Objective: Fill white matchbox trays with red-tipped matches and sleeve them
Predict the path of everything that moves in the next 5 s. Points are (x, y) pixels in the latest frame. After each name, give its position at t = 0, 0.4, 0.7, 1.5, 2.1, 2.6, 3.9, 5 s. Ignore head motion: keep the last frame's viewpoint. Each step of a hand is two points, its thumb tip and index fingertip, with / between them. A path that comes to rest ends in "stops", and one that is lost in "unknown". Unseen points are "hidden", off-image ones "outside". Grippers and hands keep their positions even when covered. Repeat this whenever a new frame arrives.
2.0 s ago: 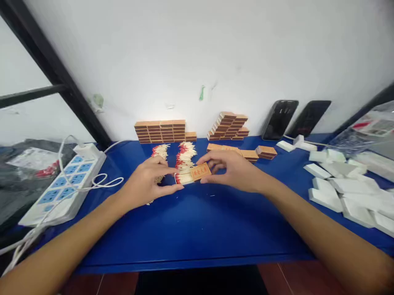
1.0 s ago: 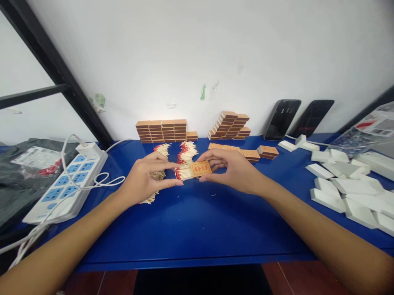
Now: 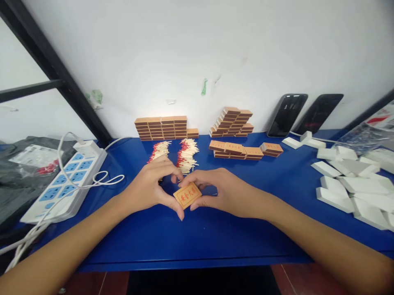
orange matchbox sleeve: (188, 195) (250, 131) (285, 133) (274, 145) stops
white matchbox tray: (331, 199) (331, 199) (331, 199) (331, 199) (335, 194) (197, 194) (180, 201) (183, 190)
red-tipped match: hidden (196, 175) (196, 175) (196, 175) (196, 175) hidden (180, 179) (185, 186)
left hand: (186, 221)/(179, 184) (186, 187)/(181, 170) (185, 186)/(180, 171) (183, 182)/(179, 170) (181, 177)/(178, 170) (185, 202)/(183, 177) (179, 213)/(177, 199) (185, 201)/(179, 187)
right hand: (190, 210)/(182, 192) (245, 143)/(247, 132) (280, 139)/(285, 132) (259, 135)/(263, 136) (323, 200)/(320, 189) (194, 205)/(193, 190) (183, 183)/(186, 183) (192, 181)/(195, 187)

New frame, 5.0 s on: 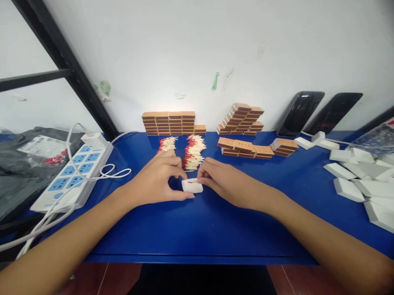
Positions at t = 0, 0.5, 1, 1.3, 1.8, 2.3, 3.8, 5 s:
red-tipped match: (193, 182) (193, 190) hidden hidden hidden hidden hidden hidden
left hand: (194, 198)/(186, 183) (191, 196)/(186, 186) (191, 195)/(187, 186) (188, 200)/(186, 189) (188, 199)/(185, 189) (188, 197)/(185, 188) (189, 187)/(184, 179) (188, 191)/(184, 183)
right hand: (201, 178)/(203, 184) (198, 186)/(200, 191) (198, 184)/(199, 188) (194, 175)/(192, 174) (196, 170)/(195, 170) (196, 170)/(195, 171) (197, 181)/(198, 181) (197, 172)/(194, 172)

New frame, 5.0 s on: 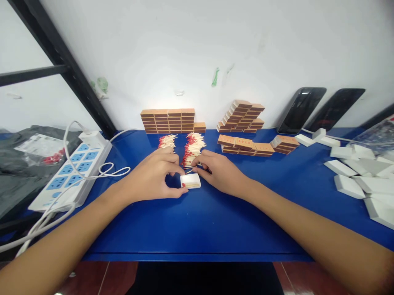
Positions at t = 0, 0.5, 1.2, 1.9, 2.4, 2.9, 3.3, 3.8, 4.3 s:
red-tipped match: (191, 170) (191, 169) (192, 180) (191, 184) hidden hidden hidden hidden hidden
right hand: (196, 169)/(193, 169) (197, 168)/(196, 170) (197, 177)/(195, 178) (195, 180)/(195, 186) (201, 167)/(201, 170) (196, 167)/(193, 169) (196, 167)/(193, 167) (197, 168)/(195, 169) (200, 164)/(200, 166)

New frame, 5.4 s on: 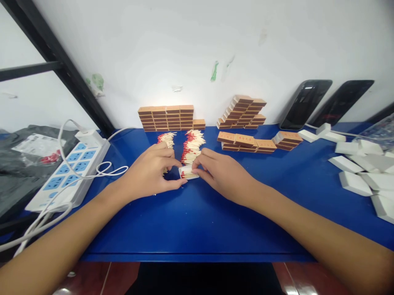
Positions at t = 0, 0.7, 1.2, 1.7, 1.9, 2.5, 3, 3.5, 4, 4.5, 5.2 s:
white matchbox tray: (188, 172) (190, 178) (190, 178) (190, 179) (190, 180) (189, 179) (189, 178) (189, 179) (190, 179) (190, 182) (189, 183)
left hand: (187, 181)/(181, 173) (187, 185)/(182, 176) (187, 186)/(182, 178) (187, 186)/(182, 179) (187, 187)/(181, 179) (186, 185)/(181, 178) (187, 185)/(182, 178) (187, 187)/(181, 179) (187, 187)/(182, 179) stops
right hand: (195, 170)/(194, 171) (196, 164)/(195, 163) (196, 165)/(196, 165) (197, 166)/(196, 168) (196, 166)/(195, 167) (199, 162)/(200, 164) (193, 171)/(193, 172) (192, 166)/(188, 164) (193, 165)/(194, 168) (200, 168)/(198, 167) (203, 171)/(206, 173)

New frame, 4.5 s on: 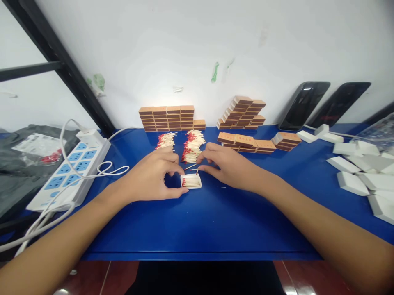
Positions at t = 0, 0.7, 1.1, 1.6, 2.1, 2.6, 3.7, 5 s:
right hand: (201, 167)/(199, 167) (204, 170)/(207, 172) (197, 169)/(200, 171) (194, 168)/(196, 169) (198, 165)/(202, 167) (202, 159)/(201, 161) (204, 163)/(206, 168) (200, 165)/(201, 168)

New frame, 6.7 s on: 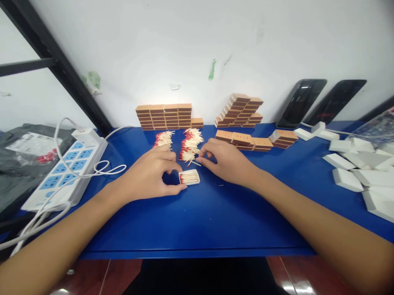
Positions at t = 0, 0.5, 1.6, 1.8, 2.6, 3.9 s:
right hand: (199, 159)/(201, 161) (197, 163)/(193, 160) (198, 165)/(201, 167) (199, 165)/(201, 168) (199, 167)/(203, 169) (200, 163)/(202, 165)

